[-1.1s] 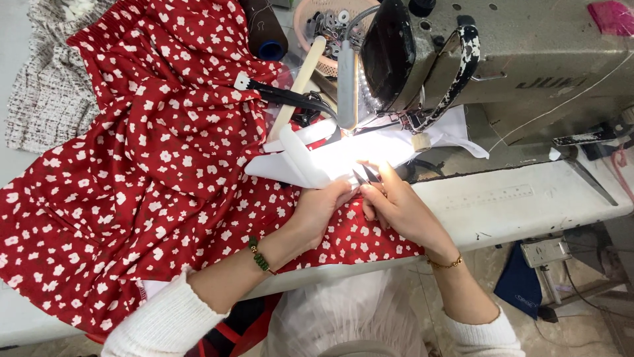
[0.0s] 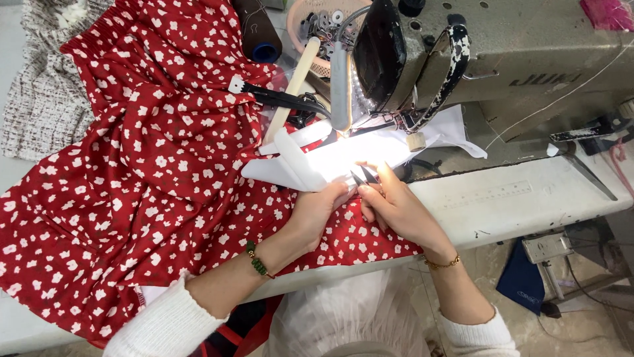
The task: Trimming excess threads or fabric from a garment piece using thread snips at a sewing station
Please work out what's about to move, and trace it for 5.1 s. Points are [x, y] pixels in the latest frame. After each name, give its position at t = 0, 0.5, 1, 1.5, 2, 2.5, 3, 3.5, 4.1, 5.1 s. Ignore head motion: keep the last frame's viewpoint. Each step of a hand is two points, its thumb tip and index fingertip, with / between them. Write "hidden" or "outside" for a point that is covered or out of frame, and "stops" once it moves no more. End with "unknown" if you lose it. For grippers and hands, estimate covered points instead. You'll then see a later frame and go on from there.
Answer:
dark metal thread snips: [369, 185] [370, 186] [369, 186] [387, 182] [380, 183] [373, 184] [373, 186] [390, 188] [379, 192] [382, 194]
right hand: [364, 188]/[354, 167] [365, 188]/[355, 170] [366, 187]/[357, 169] [370, 173]/[377, 195] [355, 174]/[368, 179] [369, 182]/[366, 180] [369, 187]/[360, 168] [375, 164]/[378, 206] [380, 184]/[372, 164] [378, 179]/[369, 165]

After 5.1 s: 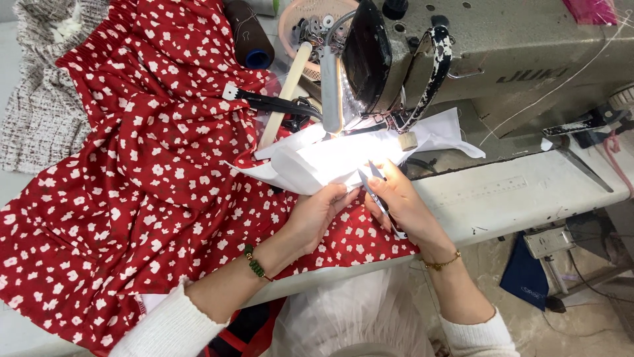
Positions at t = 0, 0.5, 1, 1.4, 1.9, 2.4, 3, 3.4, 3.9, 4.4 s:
dark metal thread snips: [376, 192] [374, 189] [374, 189] [376, 187] [375, 190] [374, 192] [374, 189] [388, 182] [388, 170] [506, 167]
left hand: [350, 188]/[336, 174] [347, 189]/[334, 175] [348, 189]/[334, 175] [349, 190]/[336, 178] [350, 192]/[336, 178] [348, 192]/[333, 177] [352, 191]/[336, 177] [352, 191]/[338, 176] [349, 195]/[338, 181] [346, 191]/[351, 183]
right hand: [372, 178]/[363, 164] [372, 181]/[362, 165] [371, 181]/[362, 165] [374, 177]/[363, 170] [374, 181]/[360, 166] [373, 185]/[359, 170] [373, 181]/[361, 171] [373, 174]/[370, 181] [373, 169]/[377, 178] [503, 167]/[508, 157]

